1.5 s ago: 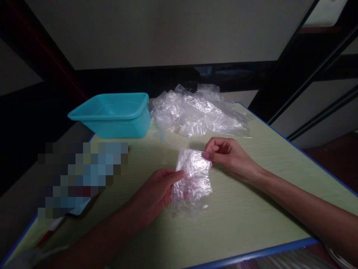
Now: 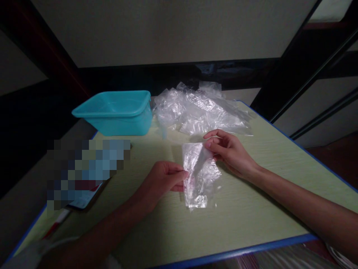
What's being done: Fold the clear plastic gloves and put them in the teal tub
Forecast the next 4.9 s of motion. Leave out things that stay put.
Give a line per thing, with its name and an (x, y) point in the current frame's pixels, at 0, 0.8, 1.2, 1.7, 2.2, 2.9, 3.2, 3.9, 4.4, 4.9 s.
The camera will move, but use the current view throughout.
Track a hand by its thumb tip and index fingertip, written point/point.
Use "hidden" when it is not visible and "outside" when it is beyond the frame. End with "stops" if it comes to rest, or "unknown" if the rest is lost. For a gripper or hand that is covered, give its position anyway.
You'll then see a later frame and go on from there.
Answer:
clear plastic glove: (200, 175) (191, 160) (196, 163) (200, 171) (196, 169) (195, 168) (195, 171) (195, 174) (197, 154) (186, 168)
left hand: (192, 173)/(191, 180) (187, 162)/(184, 163) (187, 161)/(185, 161) (179, 158)/(182, 153) (186, 164)/(182, 159) (185, 162)/(181, 157) (186, 164)/(182, 157) (186, 165)/(184, 154) (181, 158)/(178, 151) (182, 161)/(193, 161)
right hand: (202, 143)/(205, 140) (197, 165)/(198, 161) (196, 162)/(199, 162) (199, 159)/(199, 159) (199, 156)/(197, 147) (199, 151)/(202, 150) (197, 151)/(196, 152) (196, 167)/(196, 163) (202, 150)/(203, 150) (209, 184)/(196, 180)

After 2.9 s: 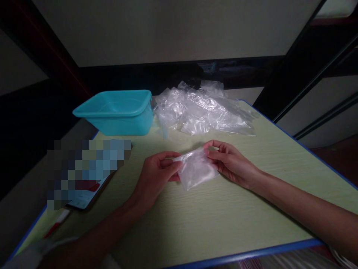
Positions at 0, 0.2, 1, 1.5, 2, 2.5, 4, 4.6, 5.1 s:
clear plastic glove: (197, 169) (196, 172) (196, 176) (199, 155) (188, 169) hidden (194, 164) (196, 168) (196, 170)
left hand: (186, 163)/(182, 158) (187, 165)/(183, 158) (187, 166)/(185, 155) (182, 158)/(179, 151) (184, 162)/(195, 161) unknown
right hand: (201, 151)/(204, 150) (198, 152)/(198, 153) (197, 168)/(197, 164) (203, 151)/(205, 150) (211, 187)/(197, 182) (210, 163)/(197, 149) (195, 170)/(202, 167) (199, 172)/(201, 167) (207, 170)/(205, 169)

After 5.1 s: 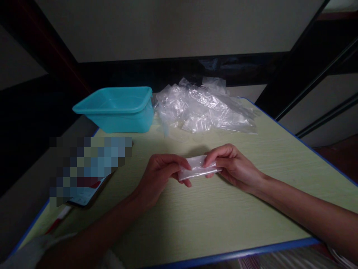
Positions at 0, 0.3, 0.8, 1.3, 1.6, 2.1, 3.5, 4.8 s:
clear plastic glove: (197, 167) (197, 166) (194, 159) (193, 158) (196, 165) (197, 165) (196, 161) (195, 162)
left hand: (184, 168)/(191, 170) (185, 168)/(190, 171) (188, 160)/(188, 143) (187, 159)/(181, 137) (192, 165)/(184, 138) (192, 165)/(184, 137) (193, 169)/(193, 153) (191, 169)/(187, 142)
right hand: (208, 167)/(206, 166) (208, 166)/(208, 167) (201, 157)/(196, 145) (204, 160)/(207, 151) (201, 172)/(198, 165) (200, 171)/(191, 148) (199, 168)/(193, 149) (197, 170)/(188, 158)

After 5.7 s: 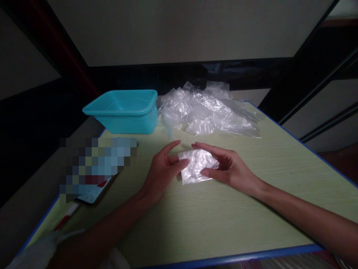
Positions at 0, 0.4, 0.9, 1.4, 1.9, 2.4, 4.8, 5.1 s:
clear plastic glove: (197, 166) (201, 171) (201, 175) (202, 172) (203, 173) (190, 125) (136, 120) (137, 120)
left hand: (191, 160)/(181, 141) (194, 164)/(186, 144) (195, 164)/(189, 145) (146, 124)/(139, 123) (138, 117)/(130, 116) (130, 118)/(128, 127) (135, 122)/(137, 132) (136, 124)/(138, 132)
right hand: (201, 173)/(193, 145) (202, 164)/(199, 148) (202, 170)/(208, 170) (202, 164)/(209, 168) (202, 164)/(209, 169) (186, 111)/(198, 124) (131, 122)/(131, 117) (130, 121)/(130, 117)

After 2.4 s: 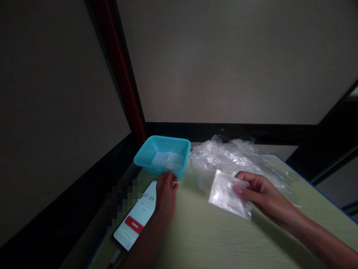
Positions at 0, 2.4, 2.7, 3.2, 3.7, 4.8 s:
clear plastic glove: (229, 194) (171, 164) (171, 164) (173, 163) stops
left hand: (173, 170)/(169, 176) (176, 174)/(175, 181) (176, 175)/(175, 181) (177, 174)/(176, 182) (178, 173)/(175, 180) (186, 179)/(180, 176)
right hand: (230, 187)/(236, 193) (167, 165)/(166, 160) (166, 164)/(165, 159) unknown

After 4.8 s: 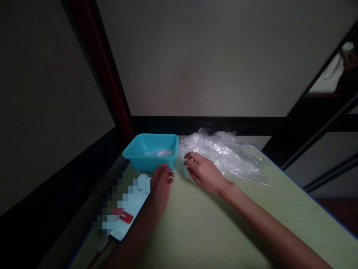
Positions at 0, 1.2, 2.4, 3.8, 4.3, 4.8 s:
clear plastic glove: (201, 158) (210, 181) (208, 237) (234, 245) (234, 223) (231, 227)
left hand: (171, 168)/(167, 167) (204, 209)/(196, 180) (207, 203)/(205, 205) (217, 246)/(216, 202) (209, 231)/(210, 198) (188, 188)/(185, 179)
right hand: (190, 168)/(185, 168) (230, 245)/(207, 232) (235, 246)/(219, 211) (232, 195)/(236, 191) (241, 185)/(241, 179) (237, 189)/(234, 180)

